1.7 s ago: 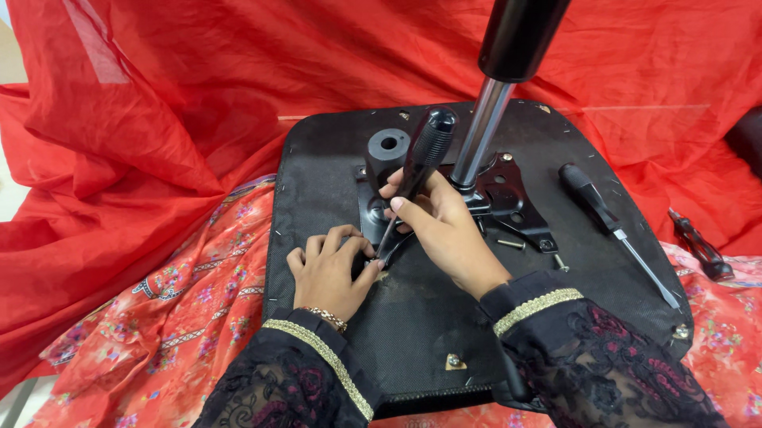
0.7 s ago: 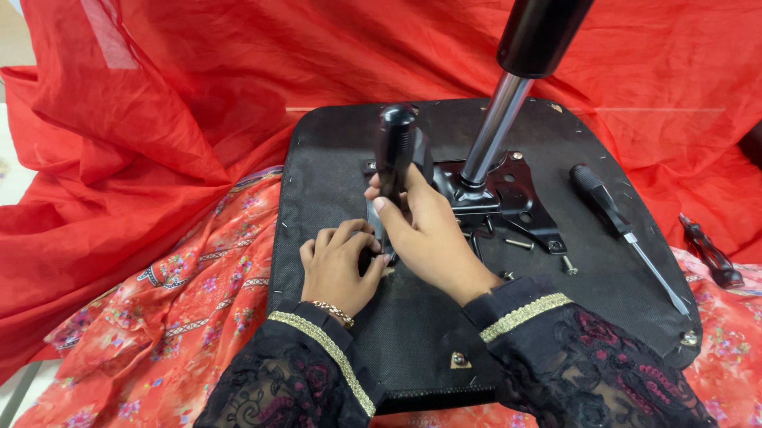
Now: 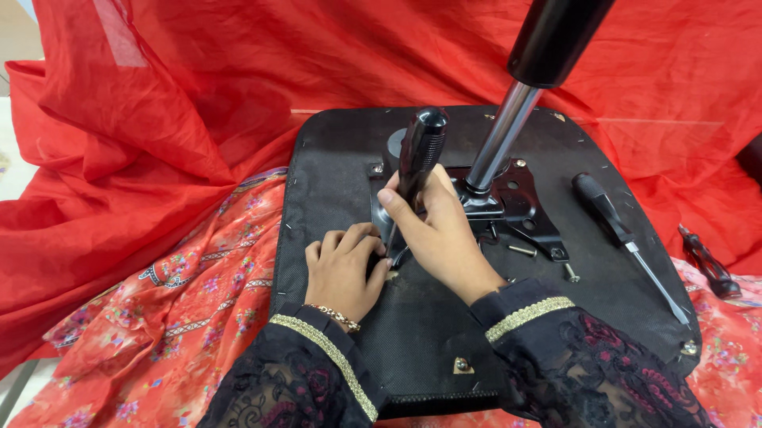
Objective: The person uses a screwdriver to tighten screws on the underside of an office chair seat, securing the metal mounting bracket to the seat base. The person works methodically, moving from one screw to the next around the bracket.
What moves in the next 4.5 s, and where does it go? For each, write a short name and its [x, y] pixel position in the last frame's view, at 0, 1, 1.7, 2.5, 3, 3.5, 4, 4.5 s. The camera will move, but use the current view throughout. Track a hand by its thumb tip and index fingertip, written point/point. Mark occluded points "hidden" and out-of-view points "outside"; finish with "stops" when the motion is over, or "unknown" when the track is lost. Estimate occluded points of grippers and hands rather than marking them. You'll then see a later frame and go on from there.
Phillips screwdriver with glossy black ribbed handle: [413, 172] [415, 173] [402, 170] [409, 171] [407, 171] [406, 171] [402, 166] [394, 169]
right hand: [384, 195]/[390, 188] [384, 202]/[395, 180] [383, 203]/[395, 178] [377, 198]/[389, 174] [376, 195]/[387, 171] [377, 193]/[387, 171] [384, 187]/[389, 164] [380, 193]/[394, 145]

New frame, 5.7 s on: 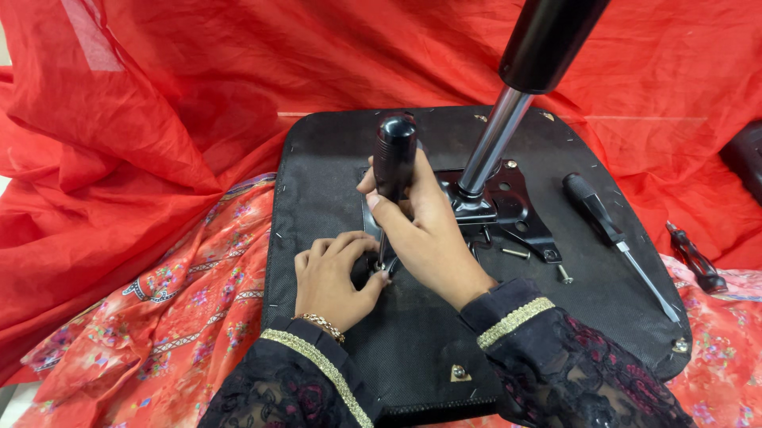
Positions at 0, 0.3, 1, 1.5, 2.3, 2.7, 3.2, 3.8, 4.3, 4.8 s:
left hand: [382, 278]/[374, 252] [376, 271]/[375, 260] [381, 271]/[373, 262] [377, 272]/[373, 261] [382, 271]/[369, 265] [383, 275]/[374, 266] [367, 254]/[368, 239] [400, 183]/[387, 142] [415, 185]/[390, 135] [411, 178]/[392, 124]
right hand: [373, 199]/[374, 158] [370, 200]/[384, 155] [373, 195]/[389, 158] [372, 201]/[385, 168] [372, 193]/[380, 161] [374, 194]/[390, 158] [369, 200]/[386, 169] [382, 207]/[383, 153] [383, 213]/[385, 160] [389, 213]/[383, 166]

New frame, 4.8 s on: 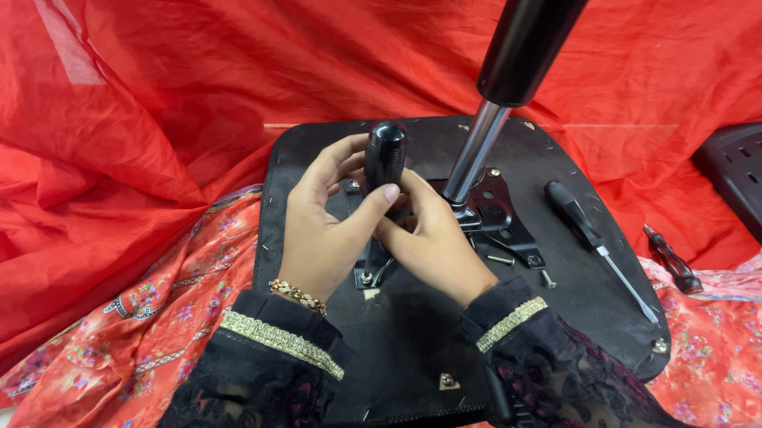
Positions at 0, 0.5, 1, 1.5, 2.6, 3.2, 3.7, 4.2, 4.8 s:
left hand: [393, 189]/[373, 137] [399, 195]/[380, 142] [399, 194]/[381, 144] [391, 194]/[378, 138] [408, 198]/[387, 147] [400, 198]/[371, 149] [395, 198]/[377, 147] [397, 200]/[378, 154] [392, 196]/[382, 146]

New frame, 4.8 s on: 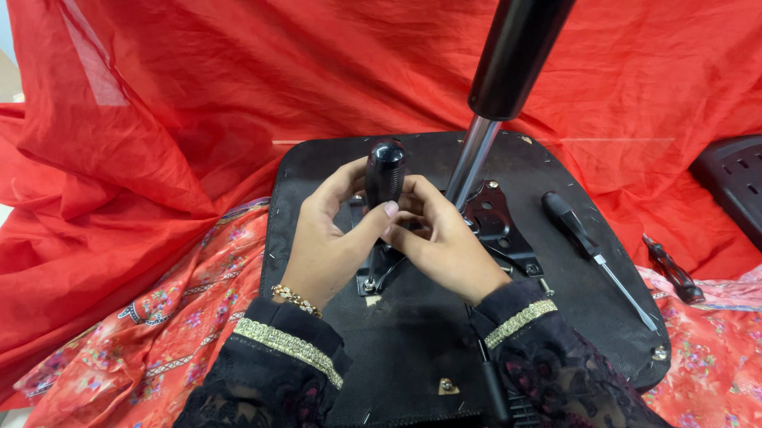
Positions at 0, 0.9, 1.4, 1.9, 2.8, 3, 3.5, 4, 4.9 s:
left hand: [393, 208]/[384, 162] [394, 192]/[387, 147] [392, 191]/[386, 142] [405, 192]/[391, 147] [421, 190]/[394, 138] [410, 192]/[387, 143] [415, 191]/[384, 151] [395, 184]/[385, 141] [390, 177]/[385, 137]
right hand: [380, 230]/[377, 195] [390, 212]/[392, 166] [382, 217]/[380, 180] [383, 226]/[379, 177] [387, 221]/[389, 179] [391, 221]/[385, 185] [382, 224]/[369, 171] [389, 214]/[381, 172] [388, 198]/[381, 168]

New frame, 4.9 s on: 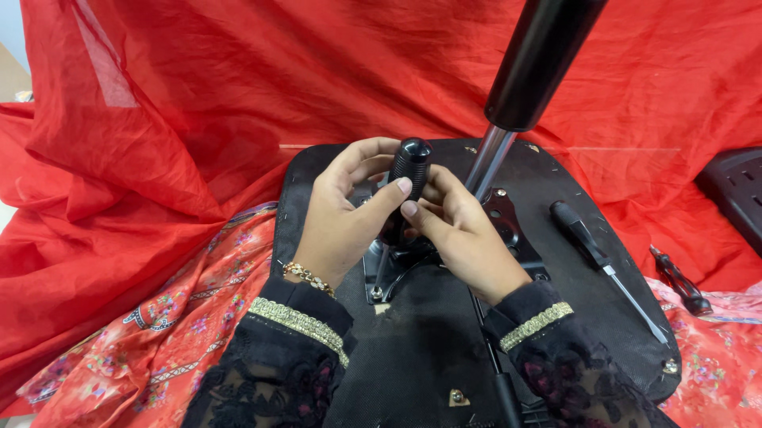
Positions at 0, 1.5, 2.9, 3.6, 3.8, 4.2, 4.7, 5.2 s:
Phillips screwdriver with glossy black ribbed handle: [402, 197] [408, 190] [417, 201] [509, 217] [558, 211] [660, 194] [696, 194] [691, 198]
silver screw: [376, 292] [376, 290] [372, 292] [386, 283] [400, 252] [507, 241] [519, 279] [531, 281]
left hand: [408, 183]/[403, 143] [380, 297]/[381, 289] [392, 300]/[366, 292] [392, 275]/[383, 274] [415, 246]/[409, 250] [519, 246]/[512, 233] [522, 287]/[521, 280] [536, 289]/[533, 270]
right hand: [403, 204]/[396, 174] [403, 199]/[409, 159] [401, 218]/[420, 165] [488, 219]/[506, 197] [545, 207]/[559, 195] [657, 185]/[668, 180] [689, 185]/[700, 182] [684, 191]/[687, 181]

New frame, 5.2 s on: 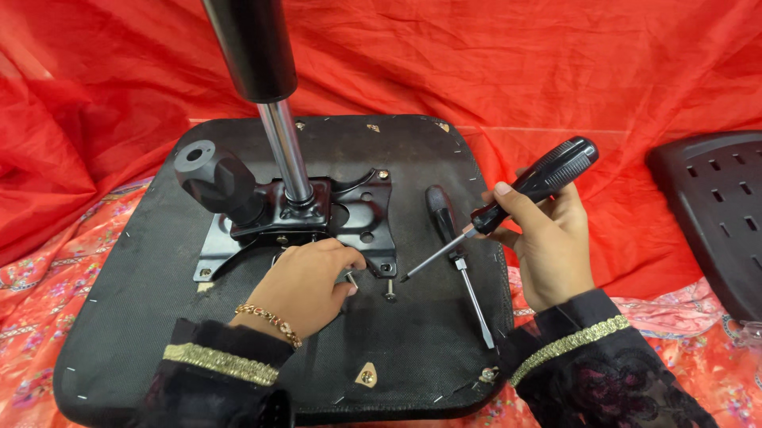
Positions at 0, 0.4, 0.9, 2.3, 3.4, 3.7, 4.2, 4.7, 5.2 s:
Phillips screwdriver with glossy black ribbed handle: [518, 197] [515, 210] [512, 236] [563, 265] [560, 265] [542, 267] [542, 276] [530, 281] [506, 302]
left hand: [353, 288]/[359, 267] [393, 299]/[391, 260] [369, 352]/[371, 329] [471, 373]/[472, 364] [485, 384]/[482, 370] [488, 387]/[477, 369] [490, 388]/[476, 372] [486, 390]/[476, 373] [480, 392]/[473, 373]
right hand: [506, 188]/[520, 176] [493, 207]/[510, 194] [488, 239]/[502, 219] [538, 263]/[555, 240] [537, 278]/[541, 240] [543, 279]/[542, 230] [564, 274]/[556, 212] [554, 267]/[548, 203] [506, 280]/[518, 217]

